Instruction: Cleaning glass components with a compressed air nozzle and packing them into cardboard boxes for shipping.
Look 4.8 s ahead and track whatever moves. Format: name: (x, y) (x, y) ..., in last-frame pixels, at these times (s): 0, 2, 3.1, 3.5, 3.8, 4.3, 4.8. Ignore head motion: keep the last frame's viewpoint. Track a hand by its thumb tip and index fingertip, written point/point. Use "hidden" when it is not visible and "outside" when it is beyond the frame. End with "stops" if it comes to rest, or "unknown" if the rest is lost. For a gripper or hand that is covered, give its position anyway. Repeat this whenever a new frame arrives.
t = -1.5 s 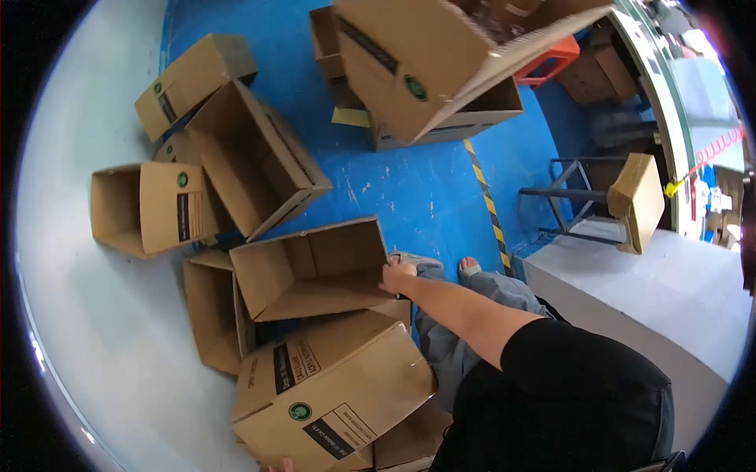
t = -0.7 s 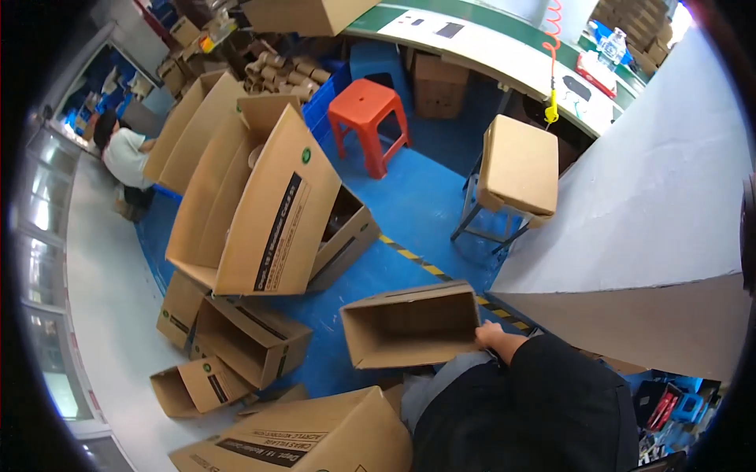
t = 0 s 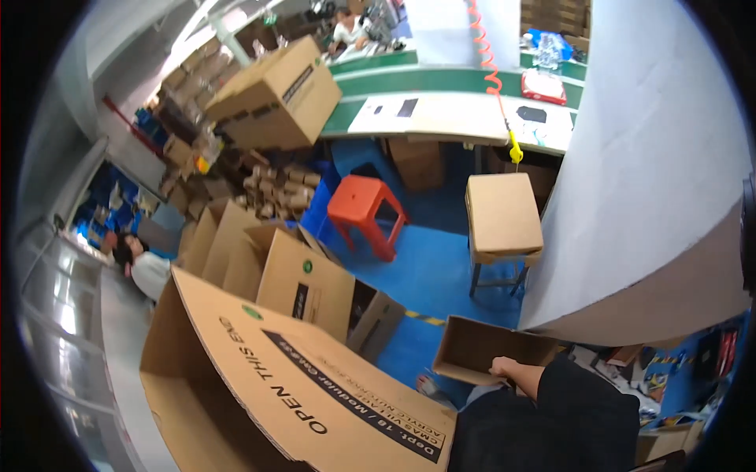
large printed cardboard box: (289, 387) (225, 203) (322, 147) (328, 110) (316, 99) (327, 109) (342, 119)
small open cardboard box: (494, 353) (452, 361) hidden hidden hidden hidden hidden
right hand: (488, 372)/(494, 372) (398, 217)/(383, 229) (469, 226)/(462, 235) (455, 169)/(456, 179) (457, 164)/(460, 172) (453, 155)/(458, 161) (449, 150)/(453, 157)

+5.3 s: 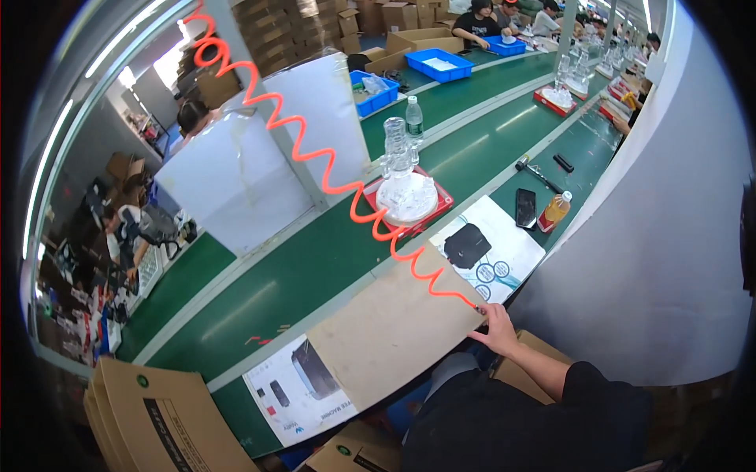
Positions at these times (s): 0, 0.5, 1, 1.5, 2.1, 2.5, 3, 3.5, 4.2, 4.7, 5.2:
yellow air nozzle with orange coiled hose: (489, 316) (486, 332) (451, 301) (344, 376) (353, 375) (354, 370) (351, 377) (354, 376) stops
clear nutcracker figure on red base: (405, 183) (405, 183) (405, 183) (405, 183) (380, 202) (384, 280) (389, 310) stops
left hand: outside/(330, 471) (327, 463)/(312, 463) (371, 355)/(360, 337) (351, 367)/(342, 366) (362, 372)/(351, 368) (361, 365)/(352, 360) (360, 372)/(351, 370) (362, 371)/(353, 366) (365, 372)/(357, 369) stops
right hand: (471, 328)/(481, 308) (472, 339)/(467, 332) (439, 312)/(431, 302) (370, 146)/(377, 113) (381, 183)/(376, 142) (377, 285)/(366, 238) (452, 320)/(453, 308) (459, 311)/(460, 310) (461, 307)/(457, 311) (465, 310)/(464, 313) (457, 313)/(458, 312)

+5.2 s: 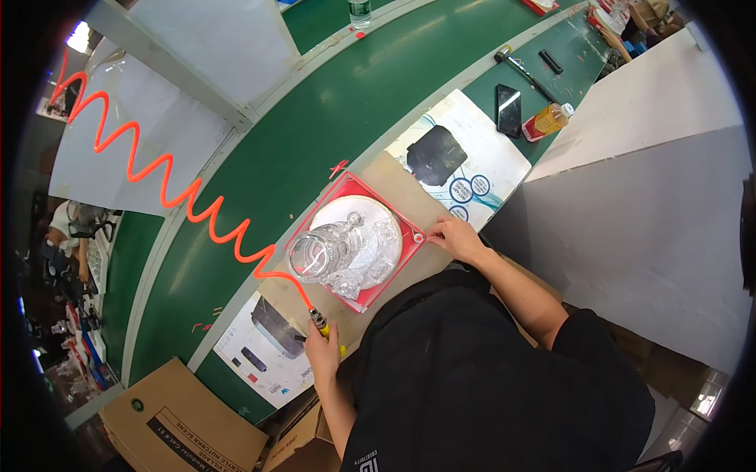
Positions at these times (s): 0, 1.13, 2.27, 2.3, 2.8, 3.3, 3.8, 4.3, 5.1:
yellow air nozzle with orange coiled hose: (326, 332) (326, 332) (319, 329) (318, 328) (313, 293) (305, 262) (310, 259) (313, 259) (327, 304)
clear nutcracker figure on red base: (347, 247) (347, 247) (347, 247) (347, 247) (346, 246) (349, 263) (336, 268) (338, 265) (353, 253)
left hand: (333, 324)/(323, 322) (334, 325)/(324, 322) (327, 320)/(316, 318) (325, 320)/(314, 317) (327, 283)/(305, 283) (327, 256)/(294, 253) (332, 251)/(300, 249) (331, 257)/(304, 249) (337, 288)/(320, 280)
right hand: (429, 240)/(430, 237) (427, 244)/(429, 246) (511, 243)/(510, 234) (502, 241)/(501, 232) (386, 250)/(379, 220) (380, 268)/(375, 209) (324, 307)/(300, 250) (333, 304)/(315, 243) (382, 299)/(373, 284)

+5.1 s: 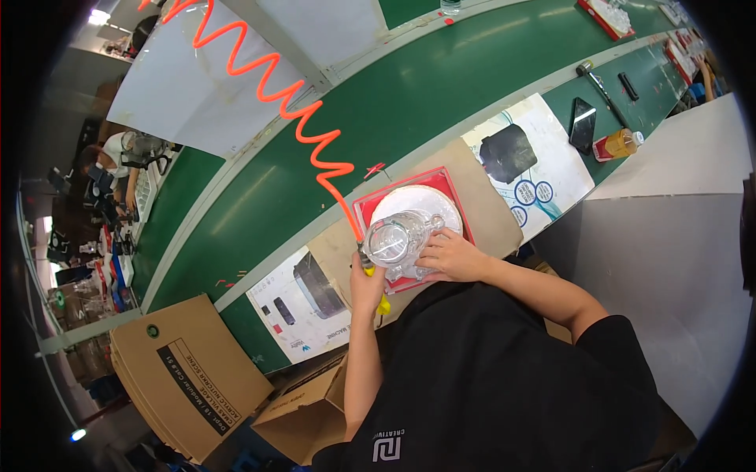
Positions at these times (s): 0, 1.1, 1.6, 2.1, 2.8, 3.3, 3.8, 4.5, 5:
yellow air nozzle with orange coiled hose: (371, 274) (375, 284) (375, 285) (376, 284) (378, 283) (377, 267) (353, 300) (429, 296) (443, 276)
left hand: (385, 260)/(370, 249) (400, 269)/(377, 242) (399, 271)/(373, 243) (401, 270)/(377, 243) (402, 268)/(381, 243) (400, 257)/(382, 240) (324, 284)/(343, 260) (346, 280)/(345, 269) (393, 273)/(386, 272)
right hand: (427, 280)/(422, 264) (422, 281)/(417, 269) (423, 280)/(418, 270) (424, 282)/(419, 270) (429, 274)/(426, 259) (442, 240)/(444, 221) (401, 329)/(386, 290) (413, 313)/(390, 275) (420, 282)/(409, 270)

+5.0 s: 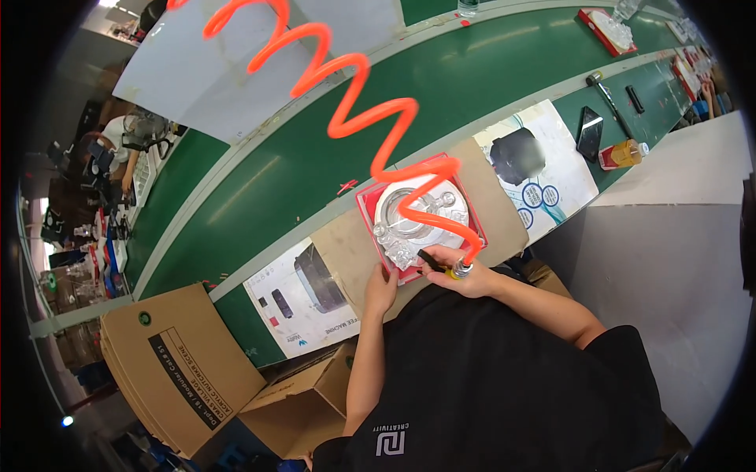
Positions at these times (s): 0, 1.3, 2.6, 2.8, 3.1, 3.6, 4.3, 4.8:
yellow air nozzle with orange coiled hose: (451, 271) (482, 252) (389, 151) (336, 184) (290, 304) (303, 412) outside outside
clear nutcracker figure on red base: (419, 217) (431, 208) (417, 229) (417, 232) stops
left hand: (396, 269)/(388, 268) (415, 261)/(403, 254) (398, 284)/(387, 275) (400, 282)/(387, 271) (412, 288)/(390, 274) (437, 319)/(420, 313) (491, 350)/(487, 350) (483, 360)/(480, 359)
right hand: (427, 276)/(417, 264) (463, 239)/(456, 229) (365, 157)/(359, 152) (313, 201)/(303, 201) (263, 358)/(236, 338) (294, 471)/(268, 432) (533, 356)/(502, 358) (483, 258)/(476, 262)

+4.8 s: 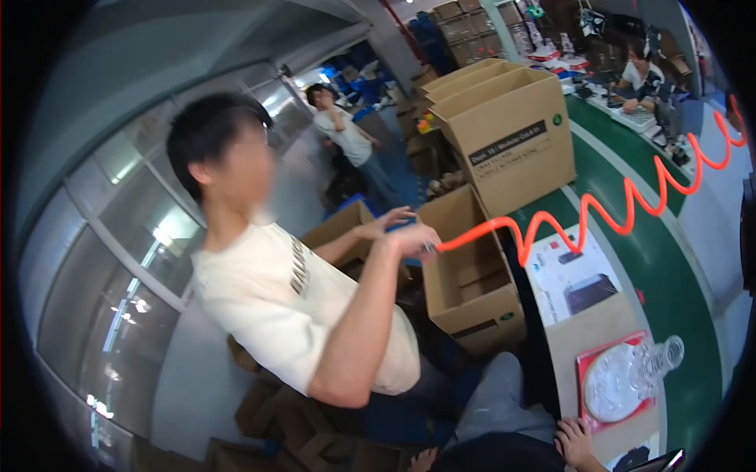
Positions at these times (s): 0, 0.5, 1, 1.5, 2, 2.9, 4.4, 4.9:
left hand: (449, 420)/(449, 418) (443, 465)/(438, 458) (436, 458)/(436, 456) (415, 404)/(415, 402) (419, 357)/(417, 357) (427, 311)/(422, 311) (423, 422)/(422, 419) (441, 460)/(436, 459)
right hand: (557, 440)/(558, 434) (546, 432)/(544, 428) (508, 438)/(509, 424) (519, 432)/(522, 420) (527, 426)/(529, 419) (525, 427)/(526, 420) (530, 436)/(534, 430) (539, 428)/(542, 421)

